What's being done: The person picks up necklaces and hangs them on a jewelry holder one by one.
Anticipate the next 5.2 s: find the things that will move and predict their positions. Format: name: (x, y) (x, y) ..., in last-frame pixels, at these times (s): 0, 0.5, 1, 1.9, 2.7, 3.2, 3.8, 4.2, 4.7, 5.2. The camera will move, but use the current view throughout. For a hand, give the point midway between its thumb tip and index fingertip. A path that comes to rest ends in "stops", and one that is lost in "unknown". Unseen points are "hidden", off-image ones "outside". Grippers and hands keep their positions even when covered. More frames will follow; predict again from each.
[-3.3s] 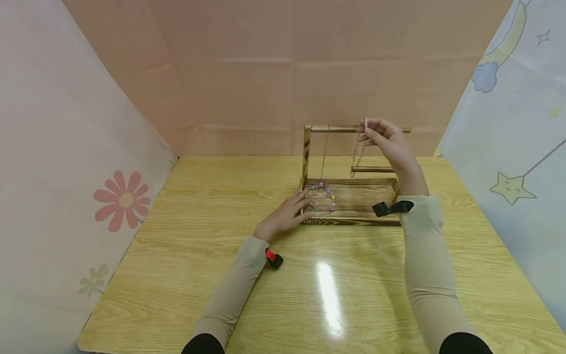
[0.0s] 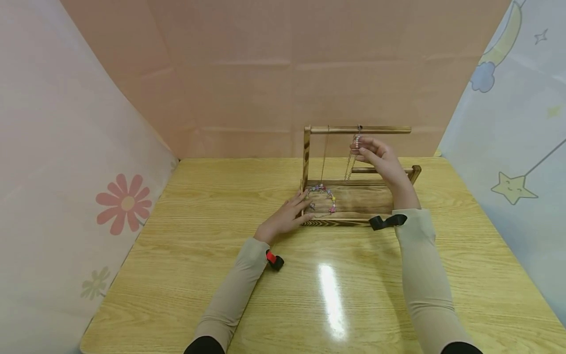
right hand: (365, 144) (367, 146) (370, 150) (371, 159) (368, 163) (363, 165) (355, 173) (353, 177) (349, 182) (348, 183)

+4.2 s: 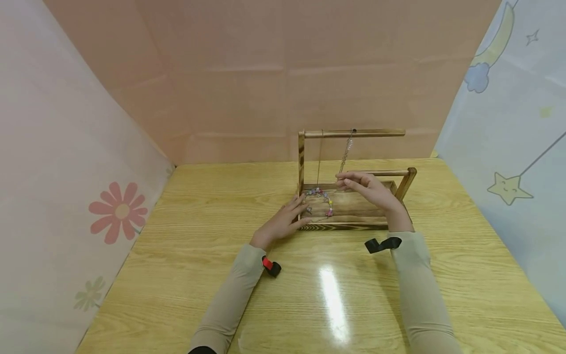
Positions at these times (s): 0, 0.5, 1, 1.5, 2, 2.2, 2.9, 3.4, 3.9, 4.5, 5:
right hand: (348, 179) (344, 185) (344, 186) (345, 187) (344, 187) (343, 188) (339, 194) (339, 197) (336, 201) stops

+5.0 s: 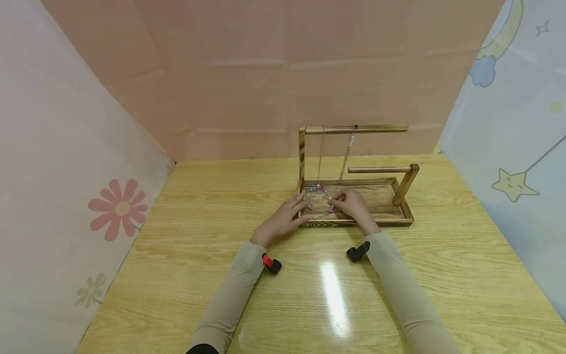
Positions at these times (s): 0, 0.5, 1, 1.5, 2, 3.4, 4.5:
right hand: (336, 202) (337, 203) (338, 198) (338, 195) (338, 192) (337, 190) (334, 189)

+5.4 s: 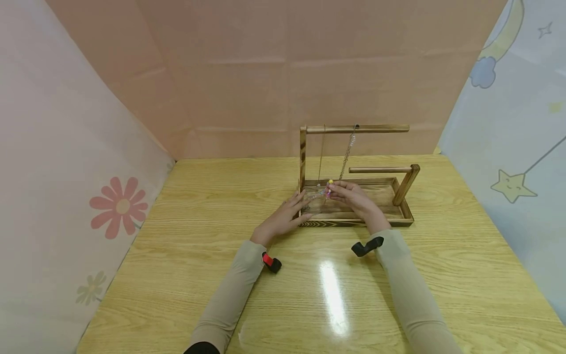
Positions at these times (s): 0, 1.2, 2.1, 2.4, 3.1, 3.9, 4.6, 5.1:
colorful beaded necklace: (321, 195) (322, 194) (321, 194) (321, 194) (324, 192) (327, 190) (330, 183) (331, 178)
right hand: (334, 189) (332, 185) (332, 185) (332, 184) (335, 180) (338, 170) (340, 160) (342, 154)

